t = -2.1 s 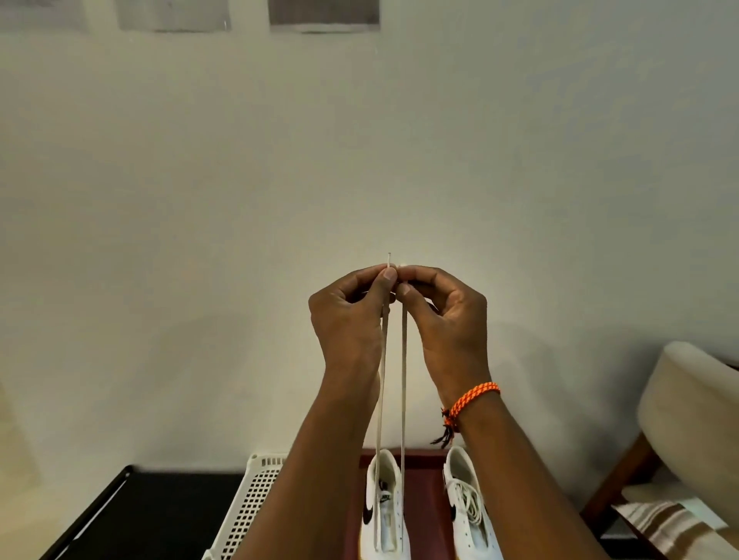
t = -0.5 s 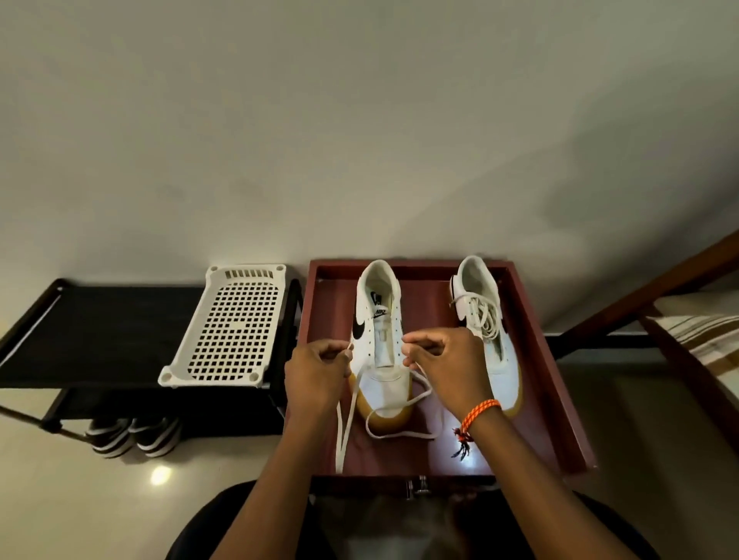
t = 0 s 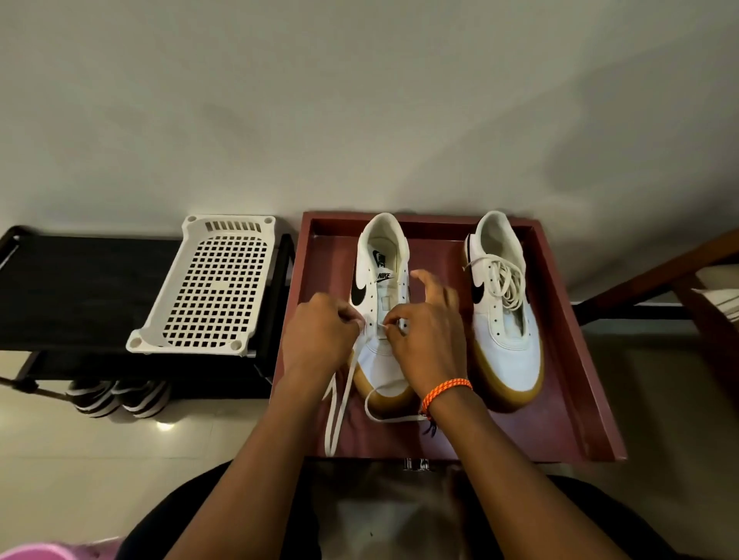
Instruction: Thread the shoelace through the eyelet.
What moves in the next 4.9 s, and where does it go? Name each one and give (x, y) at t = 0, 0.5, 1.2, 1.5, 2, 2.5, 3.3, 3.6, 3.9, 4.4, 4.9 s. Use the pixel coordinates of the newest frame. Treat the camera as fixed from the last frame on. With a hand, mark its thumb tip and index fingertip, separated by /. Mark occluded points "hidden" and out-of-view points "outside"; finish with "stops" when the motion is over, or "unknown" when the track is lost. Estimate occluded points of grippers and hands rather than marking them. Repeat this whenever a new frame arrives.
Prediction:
white shoelace: (350, 381) (348, 386) (355, 373) (354, 380) (340, 344) (348, 374) (349, 386) (347, 379) (348, 388) (398, 310) (398, 298)
left hand: (357, 319)/(361, 326) (359, 321)/(363, 324) (340, 264)/(343, 266) (378, 314)/(356, 342) (316, 243)/(325, 256) (359, 290)/(360, 313) (373, 321)/(359, 338) (360, 302)/(359, 326) (339, 286)/(356, 283) (343, 255)/(369, 256) (350, 274)/(368, 273)
right hand: (388, 326)/(387, 324) (383, 325)/(383, 324) (382, 333)/(393, 330) (384, 330)/(393, 331) (387, 333)/(391, 335) (386, 334)/(388, 330) (385, 336)/(384, 325) (386, 334)/(383, 320) (359, 357)/(350, 350) (468, 255)/(463, 254) (423, 270)/(414, 270)

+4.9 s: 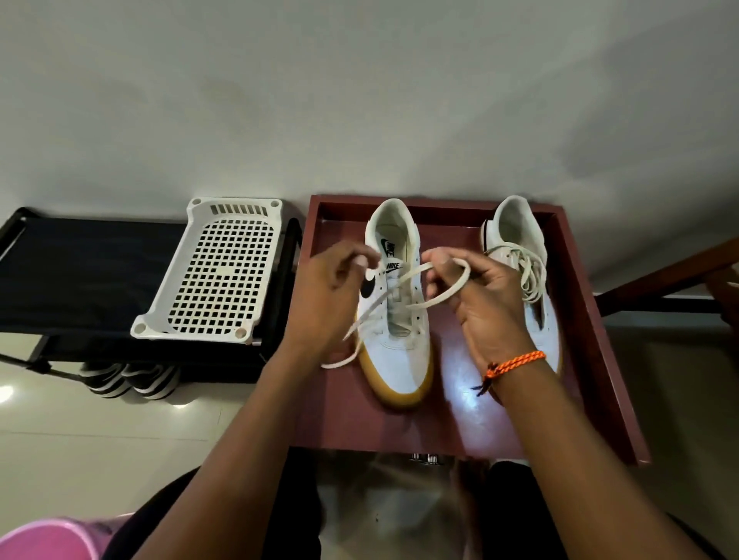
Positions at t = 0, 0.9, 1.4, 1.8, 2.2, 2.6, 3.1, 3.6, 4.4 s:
white shoelace: (410, 289) (414, 294) (405, 305) (405, 308) (401, 311) (325, 312) (325, 314) (327, 316) (330, 311)
left hand: (358, 262)/(378, 261) (396, 285)/(418, 273) (422, 282)/(417, 279) (409, 293)/(408, 294) (396, 296)/(404, 304) (402, 304)/(402, 312) (405, 311)/(409, 316) (403, 315)/(407, 317) (422, 324)/(411, 314)
right hand: (437, 259)/(428, 259) (413, 290)/(406, 285) (427, 287)/(421, 283) (422, 296)/(417, 292) (431, 300)/(423, 300) (424, 326)/(426, 309) (425, 326)/(428, 312) (423, 326)/(422, 311) (434, 316)/(431, 320)

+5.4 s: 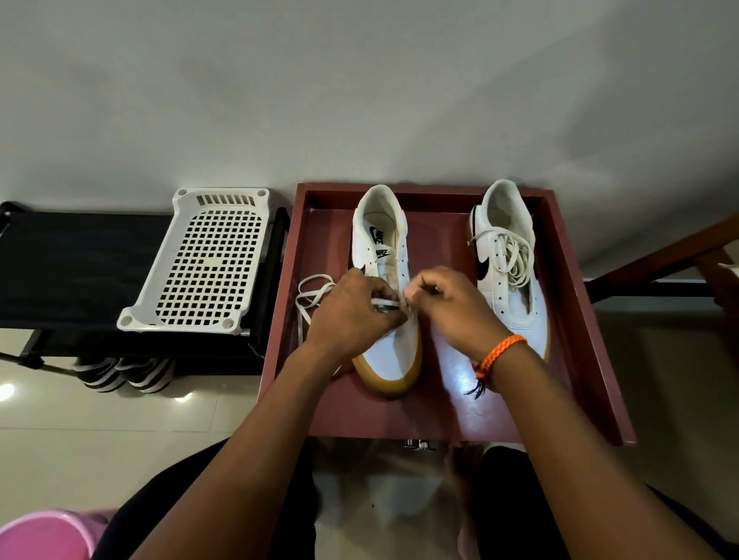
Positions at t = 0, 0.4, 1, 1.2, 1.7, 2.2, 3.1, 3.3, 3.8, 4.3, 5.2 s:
white shoelace: (385, 304) (389, 305) (416, 291) (391, 306) (414, 304) (391, 305) (411, 303) (402, 308) (389, 277) (393, 257) (423, 294)
left hand: (408, 310)/(398, 305) (406, 312)/(396, 307) (406, 314)/(396, 306) (408, 311)/(396, 307) (401, 313)/(396, 306) (406, 312)/(395, 307) (384, 289)/(361, 268) (367, 286)/(355, 315) (380, 249)/(392, 285) (293, 235)/(313, 241) (395, 257)/(416, 256)
right hand: (410, 291)/(409, 304) (424, 274)/(424, 276) (442, 237)/(450, 247) (418, 292)/(416, 286) (411, 264)/(420, 287) (410, 290)/(421, 307) (419, 306)/(421, 278) (430, 291)/(423, 251) (417, 258)/(409, 255) (482, 227)/(473, 228) (407, 268)/(400, 267)

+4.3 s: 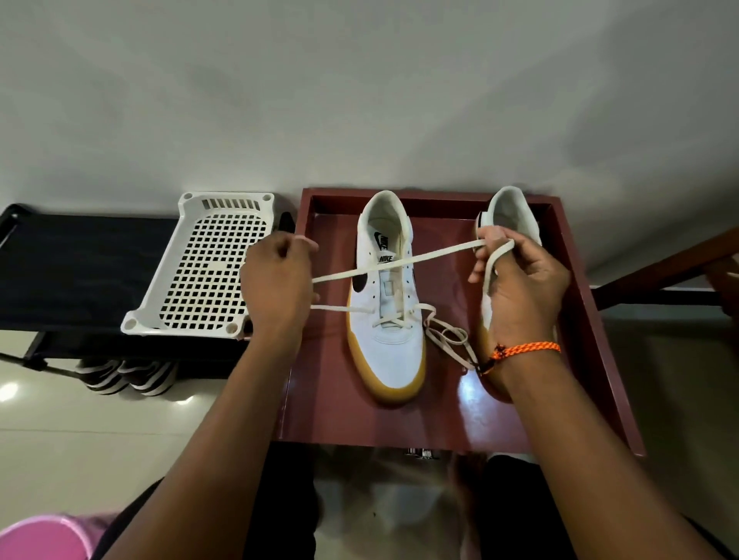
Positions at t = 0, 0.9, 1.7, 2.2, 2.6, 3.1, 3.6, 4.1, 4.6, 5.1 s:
white shoelace: (398, 263) (428, 301) (416, 315) (399, 319) (397, 320) (398, 322) (405, 314) (419, 320) (425, 316) (429, 317)
left hand: (298, 240)/(318, 246) (401, 264)/(422, 262) (392, 280)/(383, 281) (394, 293)/(400, 301) (393, 297)/(398, 301) (395, 297)/(403, 302) (395, 294)/(404, 301) (403, 310)/(405, 313) (416, 316)/(399, 309) (416, 314)/(400, 306)
right hand: (489, 234)/(479, 235) (412, 275)/(405, 274) (426, 294)/(419, 283) (402, 306)/(405, 277) (401, 311)/(404, 280) (405, 312)/(403, 283) (408, 297)/(411, 298) (427, 288)/(420, 293) (437, 269)/(438, 276) (431, 260)/(427, 274)

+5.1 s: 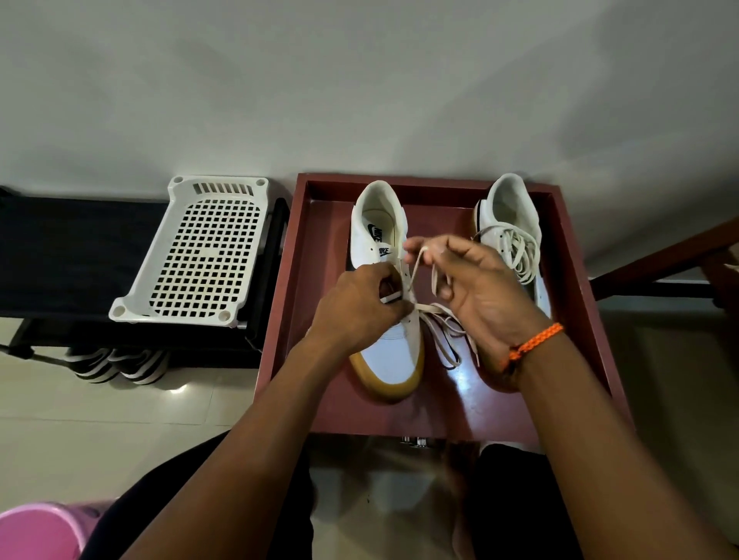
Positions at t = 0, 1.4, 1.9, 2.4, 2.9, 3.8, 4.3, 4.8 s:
white shoelace: (427, 306) (397, 296) (433, 298) (425, 309) (410, 309) (395, 301) (385, 279) (402, 316)
left hand: (413, 303)/(397, 295) (416, 296)/(401, 297) (417, 305)/(399, 290) (410, 288)/(413, 285) (368, 235)/(375, 236) (377, 241)/(386, 245) (381, 244)/(393, 253) (369, 238)/(380, 249)
right hand: (430, 247)/(426, 262) (411, 282)/(423, 300) (447, 231)/(454, 251) (425, 279)/(404, 272) (435, 345)/(430, 345) (407, 315)/(411, 330) (381, 271)/(377, 288) (406, 263)/(403, 286)

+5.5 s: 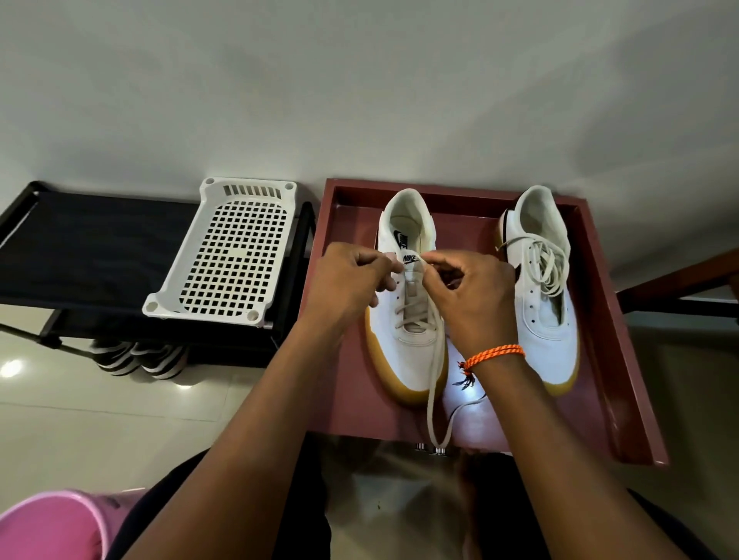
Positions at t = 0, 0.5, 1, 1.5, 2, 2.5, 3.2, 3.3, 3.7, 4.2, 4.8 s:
white shoelace: (436, 335) (421, 323) (419, 331) (404, 319) (413, 305) (421, 307) (402, 287) (387, 286) (418, 304) (390, 287) (397, 310)
left hand: (387, 255)/(398, 271) (369, 277)/(382, 287) (384, 281)/(386, 296) (385, 285)/(385, 300) (387, 263)/(395, 273) (402, 274)/(389, 299) (375, 222)/(380, 236) (344, 202)/(349, 208) (404, 294)/(393, 307) (366, 218)/(368, 233) (396, 275)/(388, 304)
right hand: (428, 262)/(420, 257) (425, 281)/(423, 281) (412, 299)/(403, 293) (410, 301)/(412, 298) (415, 306)/(419, 301) (418, 303)/(420, 305) (418, 305)/(420, 303) (417, 305)/(420, 304) (419, 306)/(419, 304) (417, 308)/(419, 303) (417, 324)/(412, 293)

